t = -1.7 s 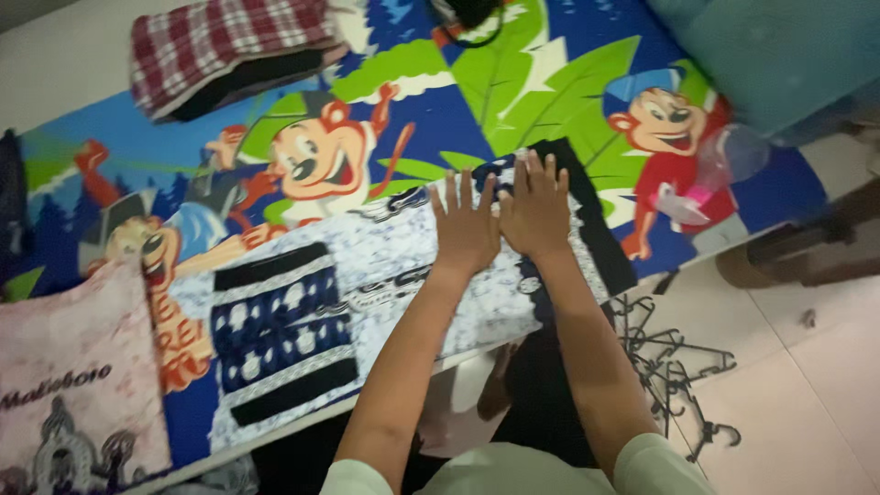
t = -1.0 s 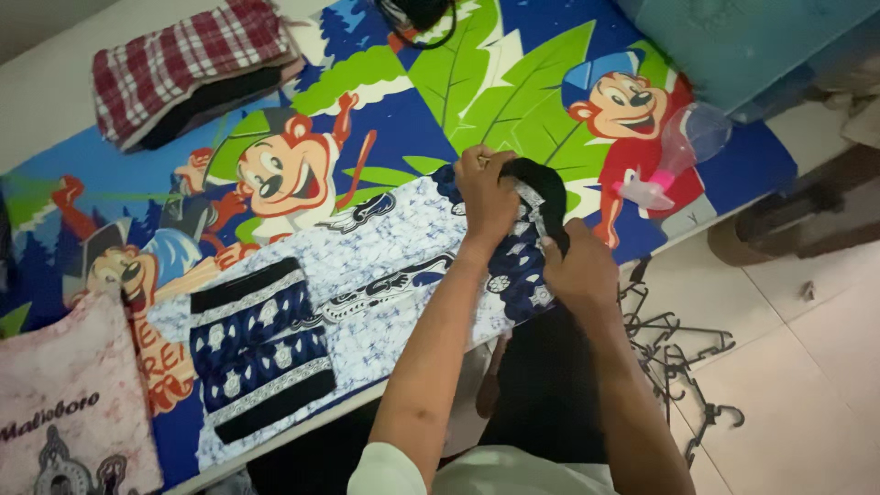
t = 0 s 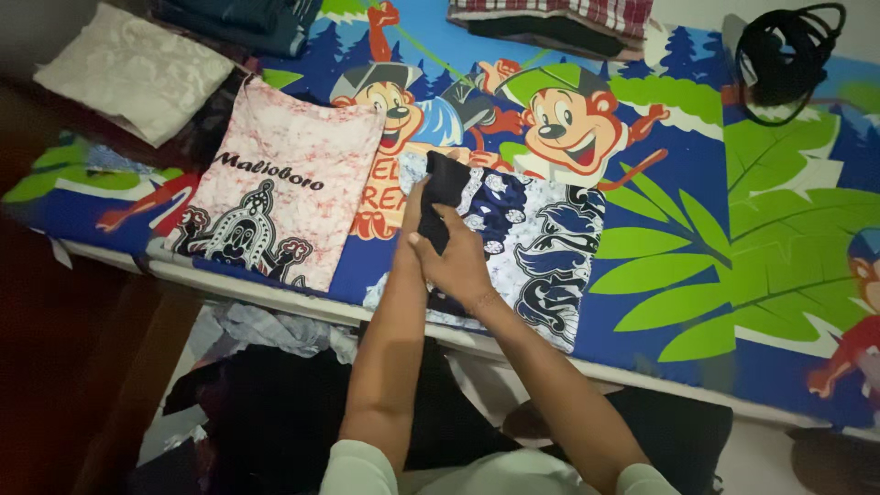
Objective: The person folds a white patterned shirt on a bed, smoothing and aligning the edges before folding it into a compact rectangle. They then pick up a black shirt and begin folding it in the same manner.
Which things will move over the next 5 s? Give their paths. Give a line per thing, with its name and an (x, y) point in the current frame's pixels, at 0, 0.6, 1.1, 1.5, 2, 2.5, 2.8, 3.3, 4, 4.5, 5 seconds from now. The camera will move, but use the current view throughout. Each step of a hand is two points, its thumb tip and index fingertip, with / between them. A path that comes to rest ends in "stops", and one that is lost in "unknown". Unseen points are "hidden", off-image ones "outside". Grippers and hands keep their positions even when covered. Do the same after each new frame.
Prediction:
white and blue patterned Malioboro shirt: (512, 247) (494, 237) (488, 234) (491, 232) (497, 236) (491, 244) (494, 245) (499, 246) (491, 255) (496, 246) (501, 246)
left hand: (433, 170)/(445, 149) (436, 168)/(421, 131) (430, 156)/(429, 152) (442, 169)/(422, 154) (449, 185)/(450, 174) (472, 194)/(462, 161) (494, 218)/(470, 180) (530, 277)/(494, 245) (575, 324)/(582, 281) (478, 195)/(458, 156) (448, 262)/(418, 220)
right hand: (411, 235)/(434, 202) (397, 282)/(389, 235) (450, 302)/(453, 251) (544, 329)/(547, 299) (562, 332)/(561, 312) (535, 216)/(551, 182) (541, 242)/(578, 204) (580, 290)/(588, 267) (580, 219)/(599, 190) (543, 211)/(570, 178) (569, 309)/(627, 280)

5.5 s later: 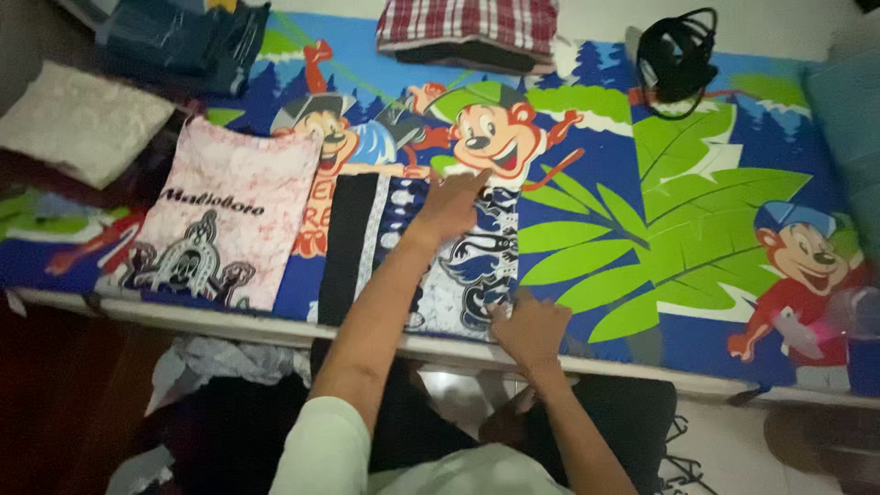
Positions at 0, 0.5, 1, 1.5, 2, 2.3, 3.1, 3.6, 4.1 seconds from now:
white and blue patterned Malioboro shirt: (433, 258) (462, 251) (582, 78) (540, 212) (529, 251) (523, 238) (518, 251) (528, 243) (522, 243)
left hand: (469, 207)/(486, 169) (496, 188)/(498, 174) outside (454, 243)/(462, 235) (452, 296)/(449, 266) (531, 288)/(532, 248) (504, 216)/(470, 181) (505, 208)/(475, 176) (511, 210)/(473, 174)
right hand: (493, 308)/(520, 299) (562, 282)/(565, 284) (729, 50)/(730, 61) (589, 294)/(582, 276) (578, 348)/(575, 330) (535, 292)/(555, 254) (536, 181)/(546, 167) (470, 145)/(474, 136) (467, 146)/(465, 138)

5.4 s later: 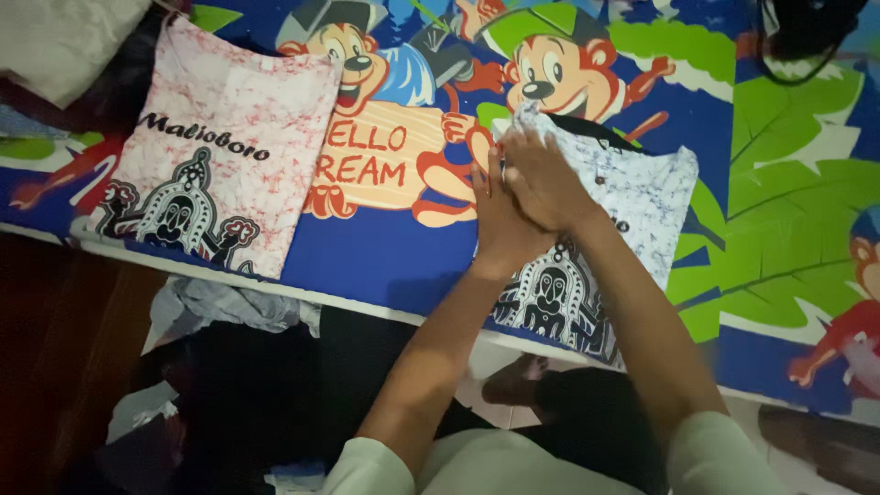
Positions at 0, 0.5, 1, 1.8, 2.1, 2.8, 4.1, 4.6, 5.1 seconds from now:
white and blue patterned Malioboro shirt: (577, 245) (584, 248) (602, 263) (583, 292) (573, 283) (465, 347) (231, 168) (228, 152) (225, 163)
left hand: (564, 216)/(539, 154) (560, 207)/(536, 163) (487, 353)/(507, 318) (503, 228)/(483, 204) (536, 182)/(518, 168) (393, 266)/(379, 232) (161, 37)/(140, 39) unknown
right hand: (515, 170)/(511, 140) (586, 138)/(611, 99) (598, 382)/(600, 343) (691, 280)/(724, 261) (657, 240)/(687, 232) (571, 348)/(586, 304) (313, 101)/(314, 80) (311, 87)/(338, 46) (300, 84)/(312, 40)

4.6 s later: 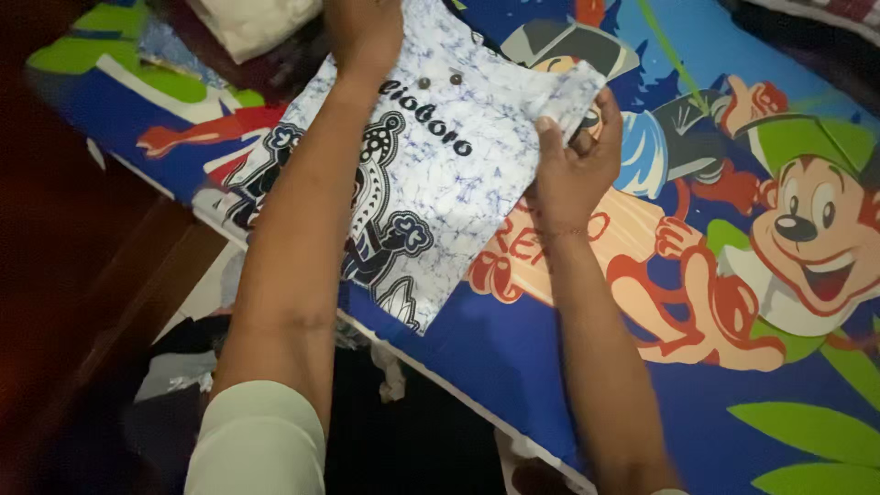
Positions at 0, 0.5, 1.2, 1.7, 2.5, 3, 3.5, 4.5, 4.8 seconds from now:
white and blue patterned Malioboro shirt: (419, 158) (414, 172) (420, 137) (407, 158) (405, 151) (411, 173) (453, 124) stops
black garment: (297, 357) (297, 357) (297, 357) (297, 357) (297, 357) (297, 357) (297, 357) (331, 371) (321, 396)
right hand: (543, 119)/(599, 84) (550, 123)/(599, 79) (401, 212)/(411, 156) (380, 306)/(379, 266) (421, 227)/(425, 175) (462, 119)/(474, 73) (388, 296)/(387, 243) (403, 406)/(389, 375) (377, 447)/(389, 414)

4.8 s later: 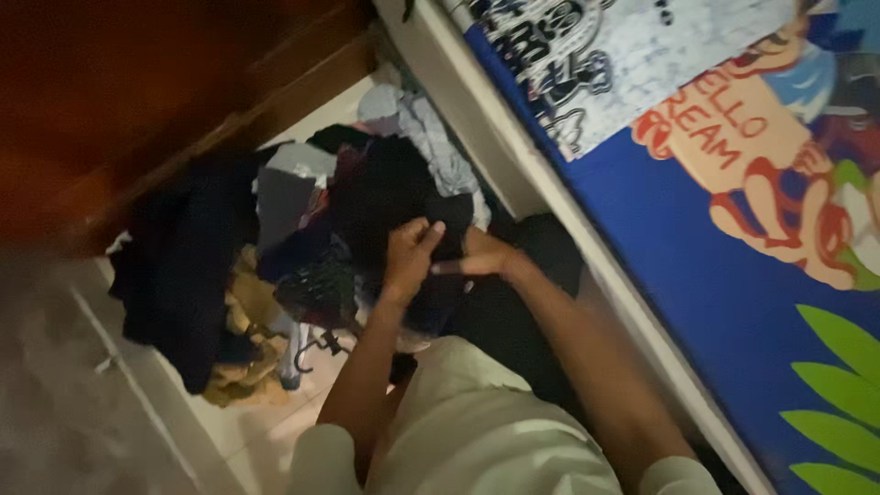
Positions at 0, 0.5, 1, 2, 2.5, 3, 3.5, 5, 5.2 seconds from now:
black garment: (401, 220) (491, 244) outside outside outside outside outside outside outside
black plastic hanger: hidden hidden outside outside (822, 487) outside outside hidden hidden
left hand: (443, 225)/(424, 245) (651, 363)/(660, 315) (814, 380)/(831, 365) (827, 469)/(844, 418) (789, 447)/(801, 442) (803, 448)/(824, 440) (827, 418)/(812, 406) outside outside
right hand: (445, 269)/(457, 255) (582, 268)/(564, 255) outside (827, 484)/(860, 482) outside outside outside outside outside

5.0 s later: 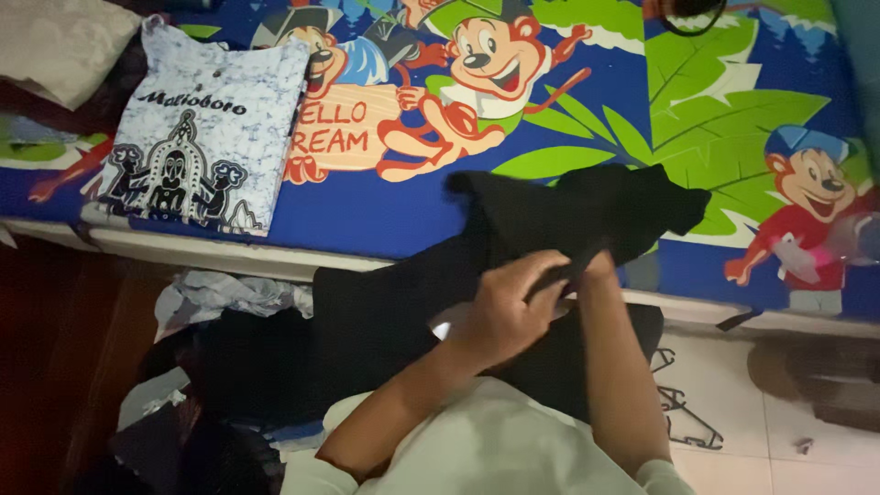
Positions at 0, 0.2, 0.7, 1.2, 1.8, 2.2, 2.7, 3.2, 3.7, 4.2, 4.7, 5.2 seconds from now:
black garment: (557, 223) (572, 220) (583, 258) (554, 272) (594, 255) (615, 220) (545, 197) (516, 187) (521, 206) (506, 215) (523, 221) (525, 241)
left hand: (561, 278)/(563, 251) (521, 261)/(531, 221) (599, 393)/(615, 374) (485, 164)/(480, 180) (568, 330)/(534, 212) (445, 247)/(437, 225) (449, 161)/(466, 121) (482, 209)/(465, 183) (485, 209)/(488, 211) (617, 306)/(611, 297) (502, 203)/(505, 216) (492, 278)/(500, 203)
right hand: (552, 206)/(545, 197) (563, 181)/(548, 171) (583, 129)/(544, 113) (552, 336)/(544, 301) (678, 242)/(639, 208) (879, 240)/(877, 193) (794, 257)/(795, 246) (535, 248)/(563, 215) (606, 168)/(606, 175) (513, 210)/(512, 201) (466, 175)/(470, 160) (612, 268)/(594, 249)

